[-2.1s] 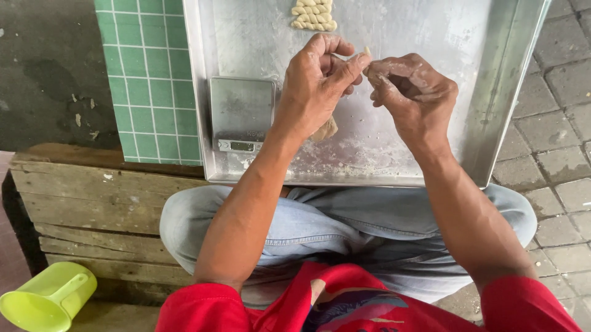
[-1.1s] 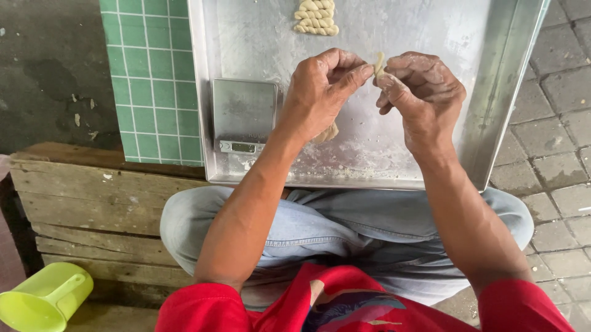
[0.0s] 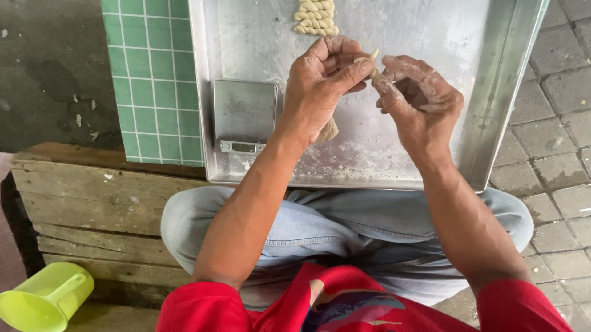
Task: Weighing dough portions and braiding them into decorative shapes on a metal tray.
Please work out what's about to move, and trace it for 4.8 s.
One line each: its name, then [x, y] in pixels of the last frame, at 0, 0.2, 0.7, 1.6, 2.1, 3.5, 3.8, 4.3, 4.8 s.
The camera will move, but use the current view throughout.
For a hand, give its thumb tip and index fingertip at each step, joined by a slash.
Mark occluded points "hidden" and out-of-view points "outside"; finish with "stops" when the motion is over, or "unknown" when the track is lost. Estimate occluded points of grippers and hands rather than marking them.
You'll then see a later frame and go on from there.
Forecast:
braided dough twist: [374, 66] [373, 71] [377, 78] [378, 70] [380, 68] [401, 67] [411, 32] outside outside
left hand: [370, 66]/[361, 52] [371, 66]/[360, 53] [371, 67]/[374, 61] [359, 56]/[361, 51] [360, 55]/[363, 60] [368, 67]/[369, 72] [335, 43]/[349, 43] [295, 22]/[318, 25] [275, 9]/[297, 11]
right hand: [377, 85]/[386, 65] [372, 86]/[380, 63] [381, 89]/[380, 67] [382, 81]/[396, 62] [388, 78]/[396, 63] [413, 72]/[423, 52] [405, 39]/[411, 17] outside outside

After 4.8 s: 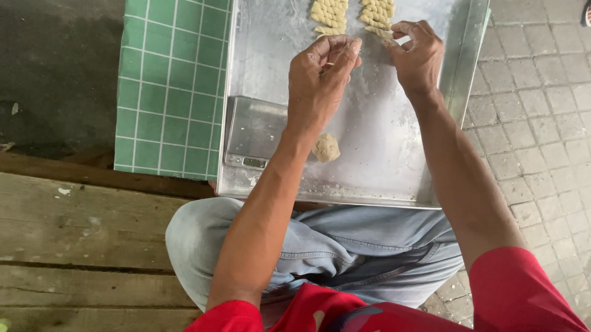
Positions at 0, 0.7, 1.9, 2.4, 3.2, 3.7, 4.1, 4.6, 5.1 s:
large dough lump: [325, 148] hidden [409, 151] [319, 121] [352, 139] [352, 136] [353, 134] [336, 143] hidden
small dough piece: hidden hidden hidden hidden hidden [367, 135] [341, 84] [368, 95] [377, 120]
left hand: [357, 46]/[358, 50] [324, 143]/[327, 134] [338, 143]/[344, 145] [355, 136]/[360, 139] [284, 108]/[286, 109] [378, 139]/[372, 135] [358, 94]/[354, 83] [380, 102]/[379, 90] [391, 120]/[396, 108]
right hand: [387, 41]/[392, 29] [391, 75]/[397, 62] [412, 149]/[403, 150] [317, 121]/[320, 111] [392, 133]/[388, 128] [376, 135]/[377, 132] [366, 141]/[366, 135] [340, 149]/[344, 132] [387, 123]/[383, 116]

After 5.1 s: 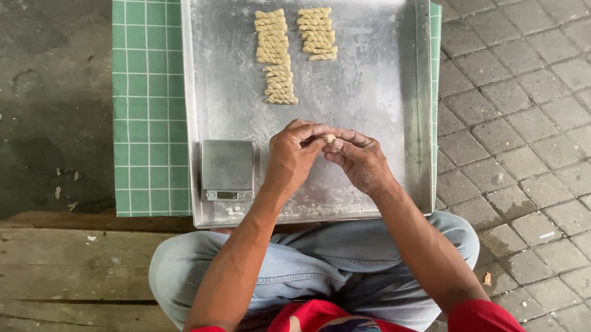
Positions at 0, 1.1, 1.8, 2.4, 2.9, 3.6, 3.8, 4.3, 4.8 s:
small dough piece: [329, 140] [337, 135] [340, 140] [333, 135] [342, 142] [306, 158] [201, 189] [201, 189] [220, 193]
left hand: [326, 141]/[329, 129] [333, 134]/[333, 128] [334, 134]/[339, 141] [336, 135]/[334, 128] [332, 129]/[346, 151] [366, 220]/[344, 218] [364, 219]/[348, 212] [356, 215]/[344, 211] [264, 166]/[263, 162]
right hand: [336, 142]/[333, 136] [337, 140]/[344, 133] [339, 146]/[343, 137] [334, 144]/[338, 130] [334, 146]/[339, 134] [301, 154]/[304, 145] [252, 166]/[238, 130] [371, 184]/[366, 180] [379, 193]/[379, 183]

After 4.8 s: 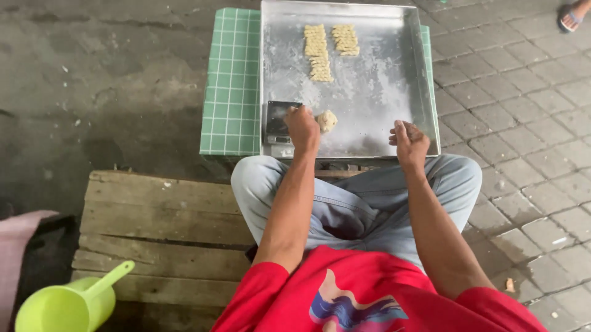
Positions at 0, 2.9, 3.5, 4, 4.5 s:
small dough piece: [292, 111] [378, 89] hidden hidden hidden
left hand: [312, 118]/[311, 116] [397, 133]/[382, 102] [414, 60]/[395, 34] [405, 120]/[396, 85] [410, 93]/[397, 69]
right hand: [399, 121]/[398, 122] [418, 76]/[444, 75] [421, 81]/[442, 79] [421, 82]/[439, 82] [419, 88]/[438, 80]

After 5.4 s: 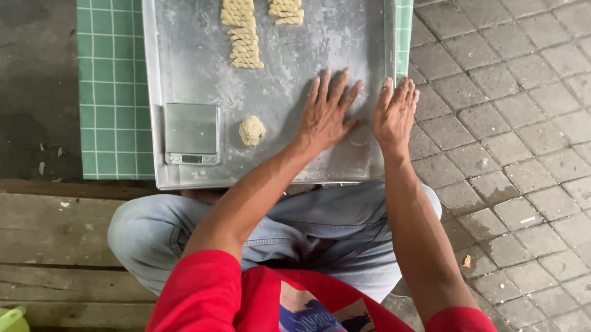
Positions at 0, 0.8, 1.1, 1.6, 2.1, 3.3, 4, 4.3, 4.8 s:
small dough piece: hidden hidden [340, 105] [326, 123] [310, 100] [303, 119] [305, 110] [306, 106] [308, 99]
left hand: [365, 122]/[360, 82] [367, 120]/[359, 75] [344, 125]/[335, 78] [322, 155]/[316, 118] [298, 99]/[298, 95] [284, 117]/[286, 121] [319, 77]/[309, 42] [306, 93]/[306, 60] [318, 124]/[298, 84]
right hand: [384, 80]/[401, 78] [392, 82]/[407, 76] [352, 97]/[368, 67] [330, 153]/[338, 125] [320, 97]/[321, 92] [318, 123]/[313, 107] [310, 69]/[314, 41] [306, 93]/[316, 63] [315, 114]/[325, 81]

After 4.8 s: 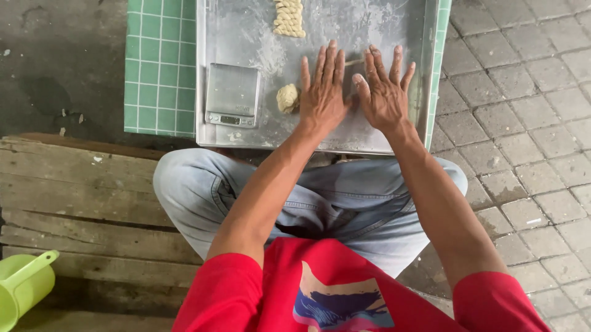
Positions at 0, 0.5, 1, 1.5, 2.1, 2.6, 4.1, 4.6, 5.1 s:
small dough piece: [353, 63] [357, 76] [354, 83] [351, 96] [349, 96] hidden [369, 66] [374, 75] [329, 69]
left hand: [355, 94]/[341, 50] [361, 112]/[351, 75] [345, 100]/[350, 67] [355, 137]/[341, 102] [313, 102]/[321, 104] [328, 59]/[328, 73] [312, 78]/[310, 63] [368, 80]/[366, 79] [323, 68]/[327, 65]
right hand: [357, 79]/[368, 49] [353, 105]/[367, 74] [349, 94]/[360, 64] [354, 127]/[371, 100] [368, 94]/[372, 91] [347, 101]/[366, 62] [409, 87]/[413, 75] [383, 74]/[375, 77] [333, 65]/[334, 62]

